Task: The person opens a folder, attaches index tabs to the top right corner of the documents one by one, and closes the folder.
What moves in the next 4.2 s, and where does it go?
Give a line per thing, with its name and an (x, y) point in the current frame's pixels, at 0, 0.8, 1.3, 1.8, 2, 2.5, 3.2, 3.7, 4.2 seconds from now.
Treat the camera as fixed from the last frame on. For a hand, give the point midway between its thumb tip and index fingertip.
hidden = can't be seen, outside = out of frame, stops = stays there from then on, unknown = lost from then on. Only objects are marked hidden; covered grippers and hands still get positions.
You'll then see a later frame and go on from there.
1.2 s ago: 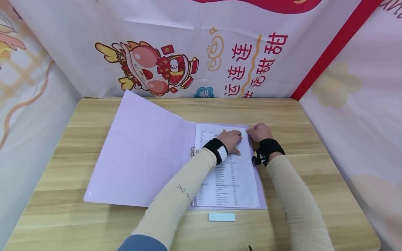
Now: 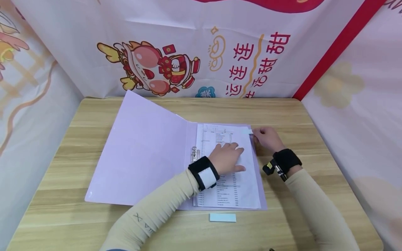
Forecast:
white printed sheet: (227, 166) (227, 166) (227, 166) (227, 165) (227, 165) (227, 163) (224, 163) (225, 156) (199, 161)
left hand: (241, 159) (230, 182) (228, 182) (227, 180) (227, 180) (236, 188) (232, 186) (218, 182) (188, 186)
right hand: (251, 134) (253, 173) (252, 177) (251, 179) (249, 180) (248, 173) (245, 163) (242, 162) (221, 154)

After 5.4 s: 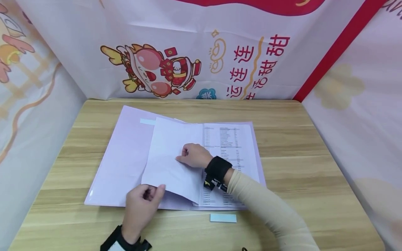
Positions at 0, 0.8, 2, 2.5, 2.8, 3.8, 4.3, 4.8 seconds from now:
left hand: (156, 193) (164, 188) (162, 191) (163, 190) (161, 186) (191, 182) (206, 188) (207, 195)
right hand: (178, 159) (174, 163) (180, 161) (180, 161) (179, 160) (199, 163) (224, 184) (233, 212)

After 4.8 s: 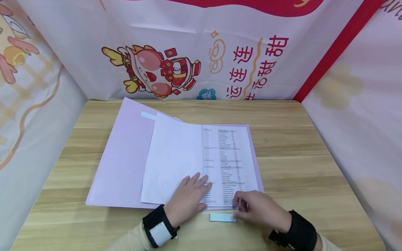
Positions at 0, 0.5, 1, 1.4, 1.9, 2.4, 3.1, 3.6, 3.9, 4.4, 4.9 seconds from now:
light blue index tab pad: (223, 217) (222, 217) (223, 217) (223, 219) (227, 213) (230, 200) (229, 189) (224, 187) (225, 186) (225, 182) (224, 182)
right hand: (232, 211) (229, 219) (229, 220) (230, 222) (234, 217) (237, 207) (236, 193) (232, 189) (231, 187) (230, 182) (230, 181)

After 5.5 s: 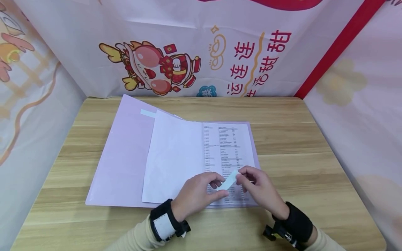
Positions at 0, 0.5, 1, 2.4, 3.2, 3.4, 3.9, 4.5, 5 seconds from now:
light blue index tab pad: (229, 181) (232, 178) (236, 186) (222, 178) (222, 177) (223, 177) (223, 177) (221, 179) (219, 180)
left hand: (224, 187) (223, 184) (219, 176) (210, 174) (211, 174) (211, 175) (212, 175) (217, 176) (221, 179)
right hand: (233, 177) (235, 172) (228, 176) (222, 177) (226, 179) (229, 179) (227, 177) (226, 177) (225, 180)

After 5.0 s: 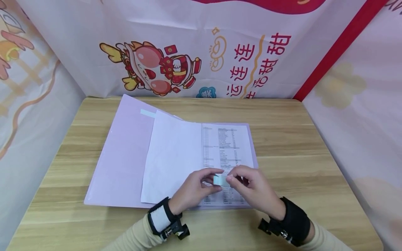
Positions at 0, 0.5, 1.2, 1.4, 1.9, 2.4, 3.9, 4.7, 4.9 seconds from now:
light blue index tab pad: (219, 181) (219, 182) (220, 182) (220, 181) (218, 182) (224, 201) (223, 216) stops
light blue index tab: (221, 179) (221, 179) (223, 177) (224, 176) (231, 173) (236, 166) (235, 169) (235, 167) (239, 159)
left hand: (220, 180) (221, 181) (218, 181) (217, 182) (217, 183) (223, 203) (216, 218) (217, 218) (221, 208)
right hand: (224, 181) (227, 181) (231, 177) (233, 176) (240, 173) (243, 166) (242, 169) (243, 167) (247, 160)

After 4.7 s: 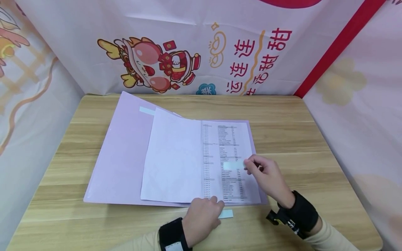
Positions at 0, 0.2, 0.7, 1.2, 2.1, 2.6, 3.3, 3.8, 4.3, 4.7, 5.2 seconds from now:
light blue index tab: (234, 165) (239, 156) (256, 130) (253, 124) (250, 126) (251, 126) (250, 127) (250, 127) (248, 127) (245, 127) hidden
left hand: (217, 215) (221, 205) (238, 141) (239, 122) (239, 135) (240, 138) (239, 139) stops
right hand: (242, 165) (247, 158) (261, 133) (258, 125) (253, 127) (253, 127) (253, 127) (253, 127) (253, 126) (246, 129) (245, 128)

